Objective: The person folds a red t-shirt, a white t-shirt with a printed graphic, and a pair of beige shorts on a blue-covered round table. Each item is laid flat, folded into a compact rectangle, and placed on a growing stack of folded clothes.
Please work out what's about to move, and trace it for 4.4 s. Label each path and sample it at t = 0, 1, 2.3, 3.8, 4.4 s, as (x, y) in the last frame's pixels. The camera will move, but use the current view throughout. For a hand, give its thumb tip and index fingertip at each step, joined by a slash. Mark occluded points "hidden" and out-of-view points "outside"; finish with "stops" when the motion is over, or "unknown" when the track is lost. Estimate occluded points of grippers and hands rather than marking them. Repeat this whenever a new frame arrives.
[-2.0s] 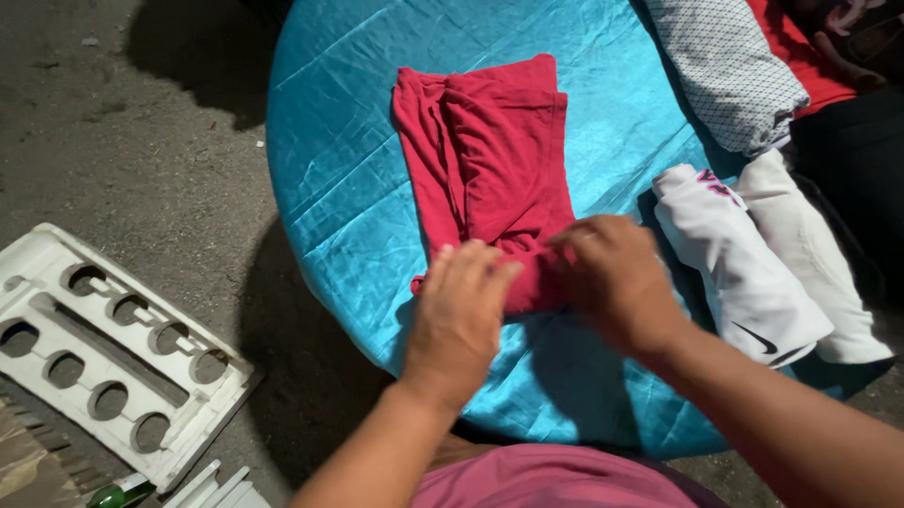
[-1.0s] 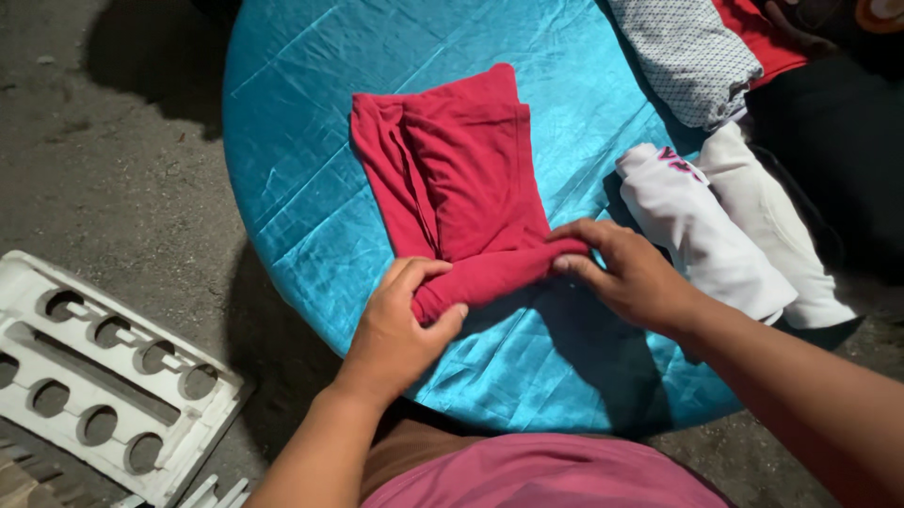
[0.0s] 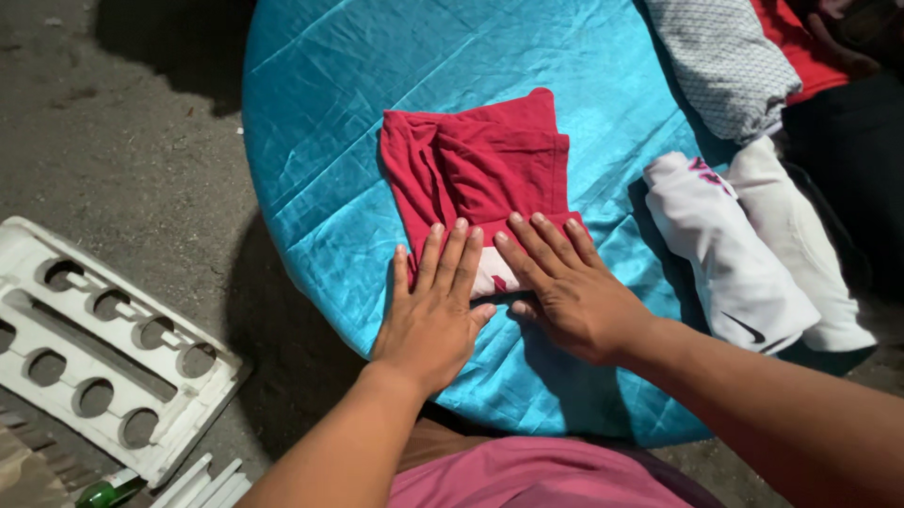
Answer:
red t-shirt: (480, 193) (495, 211) (492, 193) (628, 181) (642, 194)
left hand: (493, 311)/(475, 233) (451, 227)/(436, 201) (439, 218)/(409, 231) (573, 135)/(564, 153) (592, 192)/(546, 195)
right hand: (514, 310)/(500, 236) (542, 216)/(559, 193) (505, 224)/(482, 168) (688, 212)/(678, 166) (692, 225)/(753, 205)

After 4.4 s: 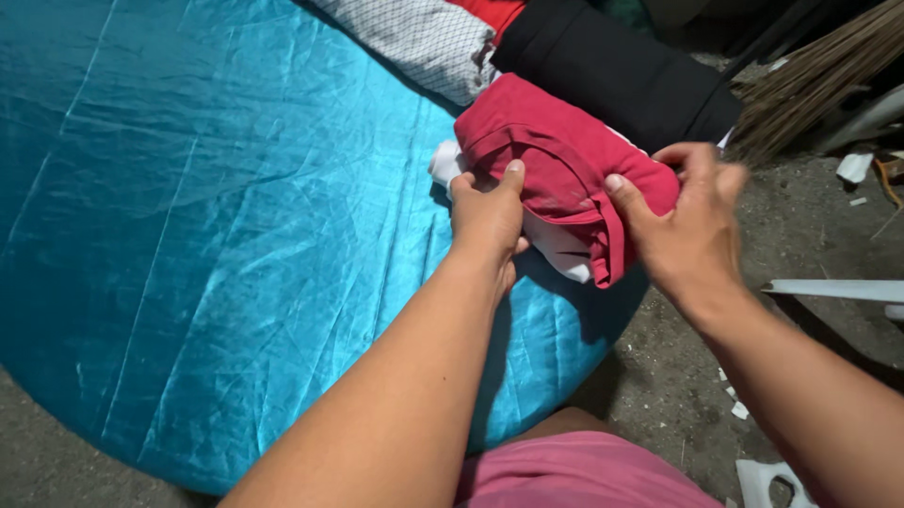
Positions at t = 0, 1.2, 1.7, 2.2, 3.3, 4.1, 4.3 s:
red t-shirt: (565, 159) hidden hidden hidden hidden (841, 272) (841, 272)
white t-shirt with printed graphic: hidden hidden hidden outside outside (261, 44) (368, 58)
left hand: (517, 165)/(479, 174) (237, 108)/(257, 120) outside outside outside outside outside
right hand: (615, 183)/(669, 156) (241, 142)/(248, 141) outside outside outside (270, 152)/(291, 163) (403, 483)/(450, 433)

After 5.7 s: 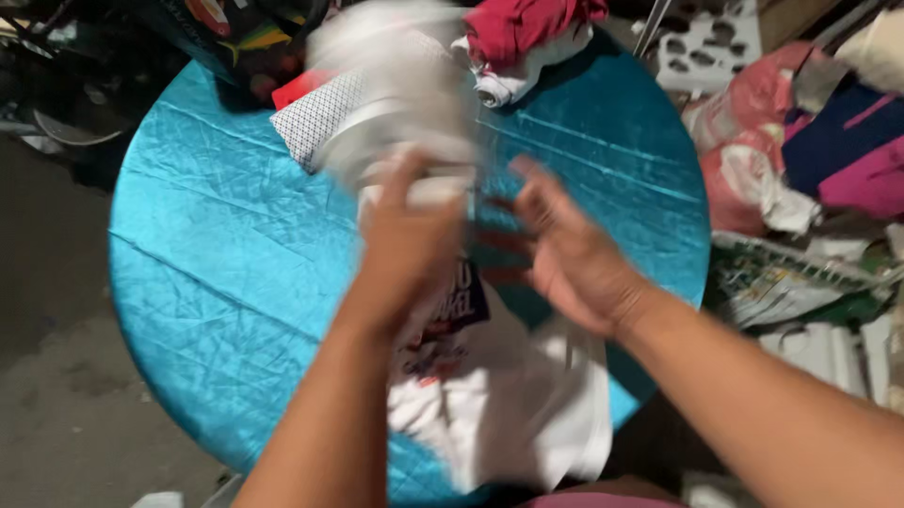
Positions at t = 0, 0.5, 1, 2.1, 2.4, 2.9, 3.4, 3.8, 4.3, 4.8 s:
white t-shirt with printed graphic: (449, 310) (591, 294) (608, 75) (478, 226) (462, 235) (476, 228) (466, 245) (477, 246) (480, 242) (470, 239)
left hand: (458, 210)/(457, 173) (503, 379)/(483, 318) (344, 121)/(344, 78) (227, 214)/(186, 211) (336, 367)/(274, 367) (306, 367)/(294, 371) (289, 408)/(268, 414) (302, 416)/(267, 415) (297, 428)/(287, 402) (230, 408)/(246, 408)
right hand: (533, 212)/(507, 209) (791, 225)/(725, 221) outside/(863, 6) unknown

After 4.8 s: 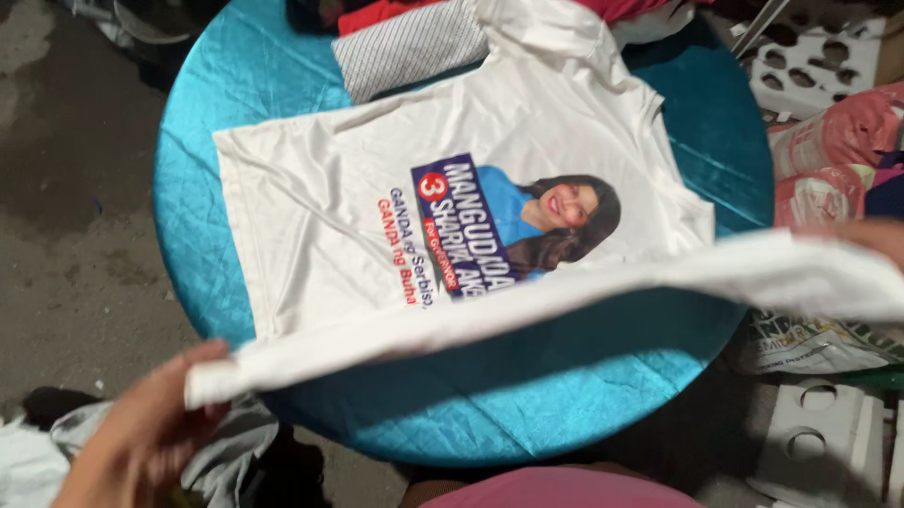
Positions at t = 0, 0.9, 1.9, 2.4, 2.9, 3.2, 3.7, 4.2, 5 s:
white t-shirt with printed graphic: (473, 226) (464, 206) (454, 219) (459, 218) (486, 240) (477, 243) (436, 236) (438, 253) (467, 245)
left hand: (211, 352)/(228, 356) (257, 279)/(208, 257) (299, 290)/(285, 269) (278, 290)/(273, 283) (289, 301)/(278, 298) (287, 304)/(266, 268) (525, 201)/(506, 190) (549, 189)/(531, 182) (574, 258)/(580, 262)
right hand: (778, 215)/(744, 235) (698, 217)/(710, 219) (708, 210)/(704, 208) (721, 209)/(712, 206) (743, 236)/(752, 241) (755, 253)/(758, 246) (646, 224)/(665, 210) (620, 172)/(641, 155) (731, 252)/(717, 248)

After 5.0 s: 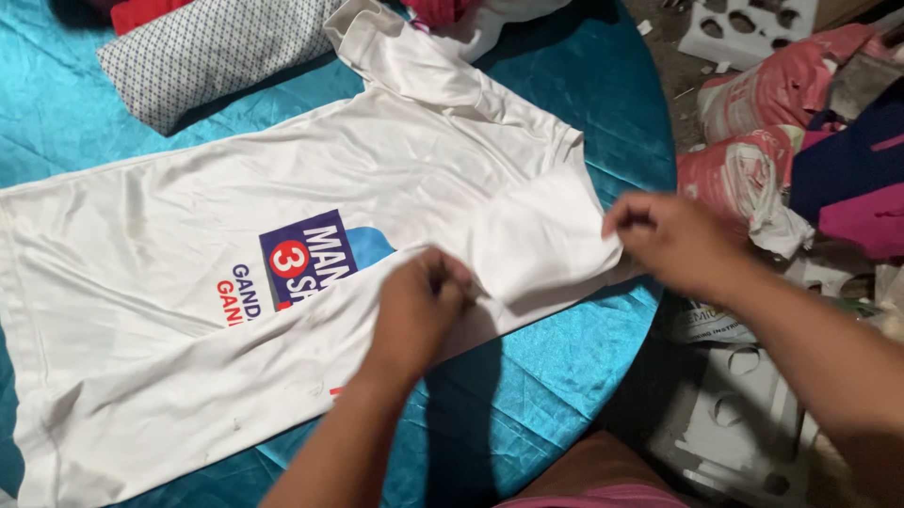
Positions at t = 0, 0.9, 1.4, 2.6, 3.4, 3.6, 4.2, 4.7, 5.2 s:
white t-shirt with printed graphic: (339, 275) (373, 253) (366, 258) (330, 251) (359, 275) (355, 276) (379, 276) (384, 278) (370, 291)
left hand: (457, 273)/(465, 275) (174, 378)/(142, 347) (126, 342)/(105, 330) (95, 209)/(91, 195) (104, 347)/(78, 342) (97, 354)/(82, 342) (151, 413)/(130, 389) (141, 401)/(106, 392) (523, 335)/(519, 303)
right hand: (618, 235)/(606, 231) (515, 286)/(513, 259) (515, 263)/(522, 249) (411, 32)/(420, 29) (567, 225)/(566, 214) (596, 217)/(589, 209) (620, 256)/(603, 253) (596, 288)/(603, 282) (607, 298)/(617, 275)

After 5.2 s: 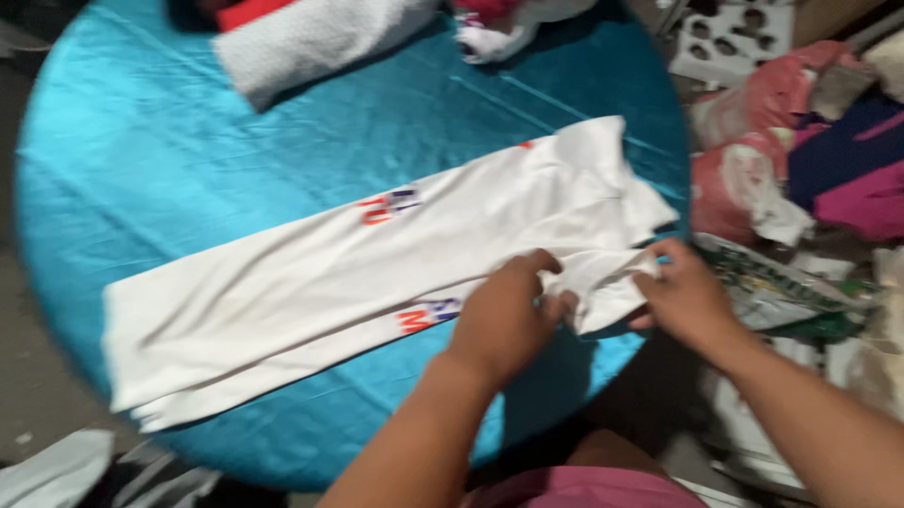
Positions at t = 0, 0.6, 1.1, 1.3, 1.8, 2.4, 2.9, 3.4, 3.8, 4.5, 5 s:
white t-shirt with printed graphic: (403, 271) (409, 261) (402, 278) (412, 272) (422, 265) (513, 188) (469, 207) (426, 216) (432, 211) (382, 227) (382, 219)
left hand: (551, 304)/(546, 274) (544, 199)/(544, 217) (517, 204)/(496, 183) (517, 206)/(499, 186) (519, 210)/(499, 184) (474, 232)/(466, 214) (359, 334)/(363, 320) (304, 344)/(314, 324) (292, 336)/(295, 329) (231, 298)/(272, 294) (232, 302)/(274, 293)
right hand: (631, 278)/(640, 256) (643, 153)/(631, 182) (605, 200)/(628, 181) (593, 196)/(635, 169) (601, 180)/(608, 148) (570, 181)/(553, 149) (381, 333)/(381, 323) (350, 331)/(358, 331) (327, 345)/(364, 336) (314, 371)/(330, 359) (276, 386)/(295, 355)

